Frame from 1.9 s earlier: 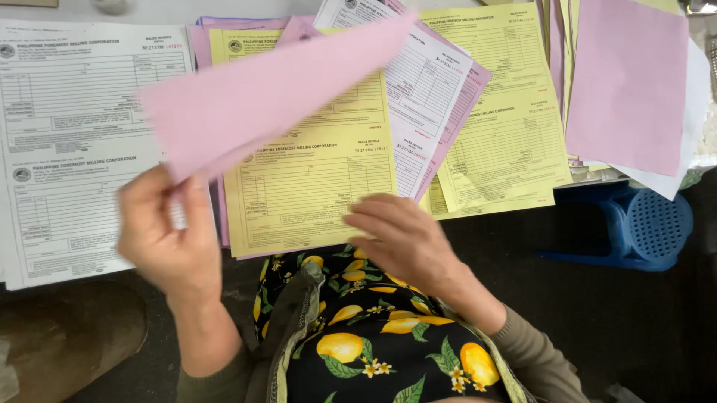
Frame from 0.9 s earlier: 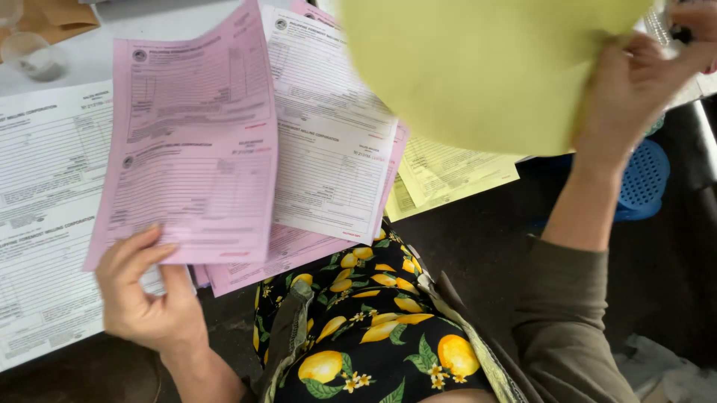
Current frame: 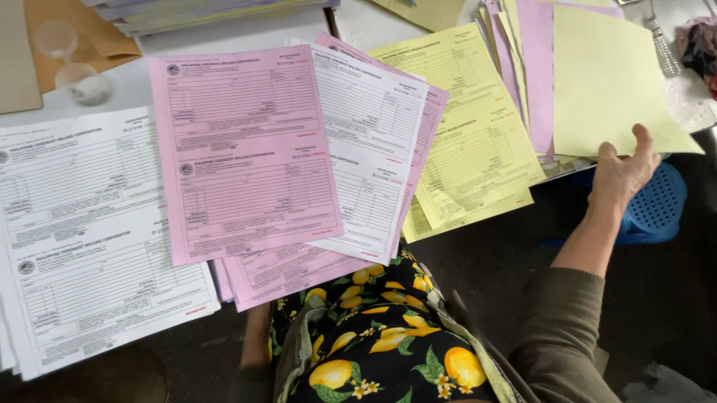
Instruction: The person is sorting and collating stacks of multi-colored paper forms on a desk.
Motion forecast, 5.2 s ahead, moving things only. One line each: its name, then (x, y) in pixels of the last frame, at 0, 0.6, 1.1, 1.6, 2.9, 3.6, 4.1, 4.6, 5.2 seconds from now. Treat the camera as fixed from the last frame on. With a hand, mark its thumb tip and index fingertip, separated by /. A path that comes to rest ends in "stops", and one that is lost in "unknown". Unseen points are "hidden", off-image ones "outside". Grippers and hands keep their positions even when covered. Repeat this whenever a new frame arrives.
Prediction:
pink form sheet: (247, 151) (247, 151) (227, 167) (234, 158) (222, 254) (455, 70) (369, 73) (201, 154) (222, 185)
yellow form sheet: (614, 84) (594, 90) stops
white form sheet: (370, 151) (370, 151) (339, 168) (323, 181) (254, 176) (483, 18) (393, 52) (254, 124) (308, 177)
pink form sheet: (429, 123) (429, 123) (429, 123) (429, 123) (429, 123) (320, 147) (235, 178) (131, 200) (127, 221)
yellow form sheet: hidden hidden hidden hidden hidden hidden (329, 163) (329, 163) (264, 288)
left hand: (272, 280)/(276, 278) (290, 292)/(289, 284) (262, 268)/(252, 225) (208, 254)/(208, 248) (256, 249)/(258, 244) (266, 177)/(239, 136) (183, 233)/(196, 225) (94, 272)/(52, 250) (81, 295)/(66, 270)
right hand: (607, 150)/(634, 129) (360, 240)/(359, 193) (348, 291)/(327, 245) (359, 272)/(334, 248) (315, 260)/(299, 233) (533, 90)/(520, 103) (437, 109)/(410, 85) (336, 199)/(332, 189) (341, 265)/(333, 252)

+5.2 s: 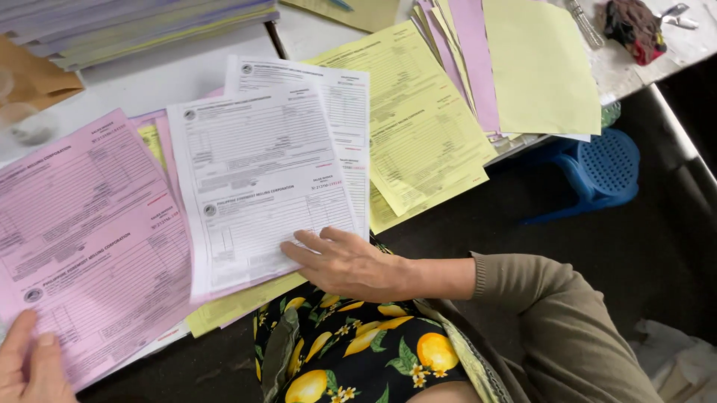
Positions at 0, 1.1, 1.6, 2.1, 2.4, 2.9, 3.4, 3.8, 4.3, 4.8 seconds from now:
pink form sheet: (90, 252) (150, 237) (145, 239) (109, 268) (100, 250) (247, 96) (366, 118) (487, 46) (472, 65) (474, 113)
yellow form sheet: (241, 305) (524, 66) (508, 87) stops
white form sheet: (342, 129) (342, 129) (282, 162) (273, 172) (211, 186) (378, 91) (416, 133) (404, 126) (389, 119) (388, 130)
white form sheet: outside outside outside outside outside outside outside (32, 271) (9, 247) (169, 215)
yellow form sheet: (420, 118) (420, 118) (420, 118) (420, 118) (420, 118) (420, 118) (420, 118) (420, 118) (420, 118) (336, 155)
left hand: (49, 338)/(30, 314) (99, 309)/(74, 286) (110, 308)/(89, 285) (86, 344)/(57, 317) (141, 317)/(104, 286) (296, 289)/(295, 240) (104, 355)/(85, 314) (57, 373)/(47, 355) (96, 323)/(123, 288) (227, 298)/(224, 292)
right hand: (319, 273)/(309, 261) (559, 124)/(607, 101) (321, 259)/(309, 201) (347, 225)/(317, 204) (258, 317)/(226, 275) (372, 176)/(364, 178) (456, 215)/(438, 197) (567, 134)/(551, 125) (426, 224)/(440, 202) (434, 203)/(448, 196)

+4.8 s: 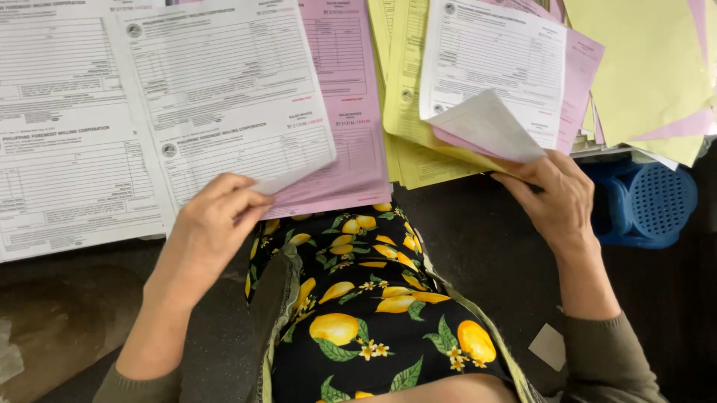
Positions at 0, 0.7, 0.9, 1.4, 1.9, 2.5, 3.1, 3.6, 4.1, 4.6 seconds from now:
pink form sheet: (577, 90) (584, 98) (586, 101) (593, 110) outside (482, 81) hidden hidden hidden hidden
white form sheet: (493, 76) (487, 69) (486, 67) (481, 61) hidden hidden hidden hidden hidden hidden
white form sheet: (230, 106) (300, 62) (421, 79) (400, 44) hidden hidden hidden hidden hidden hidden
yellow form sheet: (409, 95) (615, 72) (561, 84) (443, 110) (558, 40) (557, 60) (613, 79) hidden hidden hidden
stack of collated multicolored forms: (641, 76) (641, 76) (641, 76) (641, 76) (641, 76) (641, 76) (641, 76) outside outside outside
left hand: (268, 212)/(266, 205) (335, 175)/(373, 146) (420, 184)/(430, 166) (440, 144)/(438, 136) outside (335, 13)/outside (285, 179)/(287, 154) (283, 173)/(285, 151) (281, 175)/(284, 154) (270, 161)/(274, 137)
right hand: (501, 176)/(520, 173) (715, 62)/(710, 68) (592, 53)/(564, 24) (478, 171)/(473, 127) (621, 80)/outside (675, 71)/(708, 51) (653, 150)/(649, 155) (623, 107)/(676, 116) (635, 117)/(655, 140) (645, 124)/(691, 121)

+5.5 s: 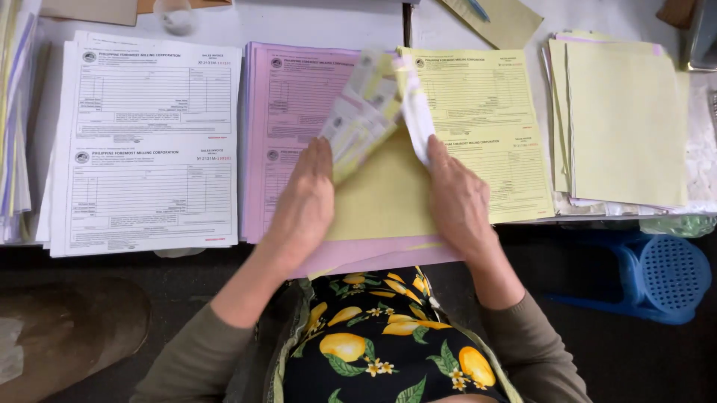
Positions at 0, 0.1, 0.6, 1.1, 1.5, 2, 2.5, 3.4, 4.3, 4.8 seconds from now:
stack of collated multicolored forms: (379, 174) (386, 174) (422, 126) (407, 110) (440, 80) (397, 95) (371, 84) (401, 145) (693, 107) (656, 129)
left hand: (320, 171)/(319, 167) (314, 170)/(316, 153) (299, 153)/(277, 131) (296, 126)/(266, 77) (302, 118)/(282, 96) (286, 98)/(264, 57) (307, 72)/(300, 44) (253, 148)/(238, 85) (298, 167)/(303, 148) (321, 183)/(327, 170)
right hand: (441, 168)/(438, 137) (455, 166)/(454, 164) (498, 140)/(563, 84) (496, 85)/(525, 49) (528, 84)/(568, 43) (498, 97)/(559, 42) (420, 88)/(429, 70) (518, 114)/(560, 78) (594, 155)/(603, 143) (636, 168)/(637, 165)

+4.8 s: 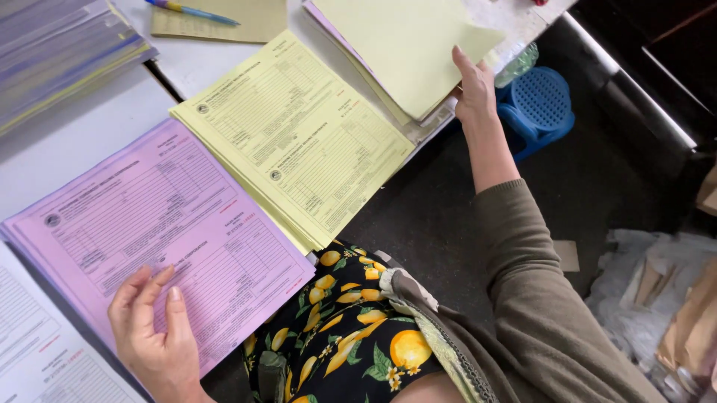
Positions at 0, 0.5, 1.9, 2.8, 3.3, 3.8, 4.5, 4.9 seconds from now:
stack of collated multicolored forms: (403, 45) (393, 42) (400, 39) (157, 281) (183, 264) (148, 300) (111, 225) (188, 223)
left hand: (176, 292)/(172, 277) (178, 291)/(173, 273) (173, 287)/(175, 273) outside/(20, 321) (89, 330)/(125, 340) outside (15, 351)/(23, 327) (95, 281)/(84, 234)
right hand: (460, 51)/(461, 45) (466, 52)/(474, 66) (439, 59)/(449, 49) (259, 207)/(230, 154) (252, 204)/(255, 186) (277, 218)/(278, 158) (231, 182)/(217, 155) (235, 178)/(218, 153)

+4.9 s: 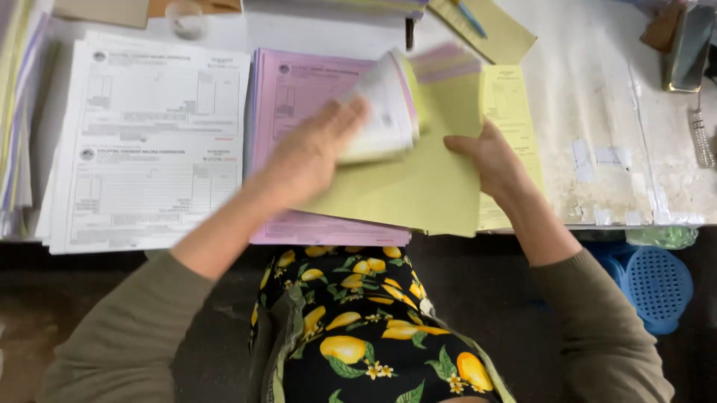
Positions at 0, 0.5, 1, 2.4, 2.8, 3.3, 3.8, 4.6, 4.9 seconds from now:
stack of collated multicolored forms: (398, 146) (367, 163) (371, 143) (400, 115) (395, 126) (413, 140) (372, 160) (408, 119) (411, 140)
left hand: (325, 135)/(354, 100) (317, 152)/(296, 87) (266, 156)/(287, 161) (278, 168)/(268, 149) (281, 164)/(266, 129) (337, 146)/(374, 123) (318, 127)/(345, 96) (249, 175)/(257, 203) (269, 176)/(268, 162)
right hand: (446, 140)/(442, 115) (454, 145)/(473, 100) (474, 156)/(465, 144) (507, 129)/(533, 115) (512, 144)/(540, 119) (454, 127)/(446, 109) (427, 167)/(434, 109) (524, 168)/(519, 153) (539, 183)/(542, 176)

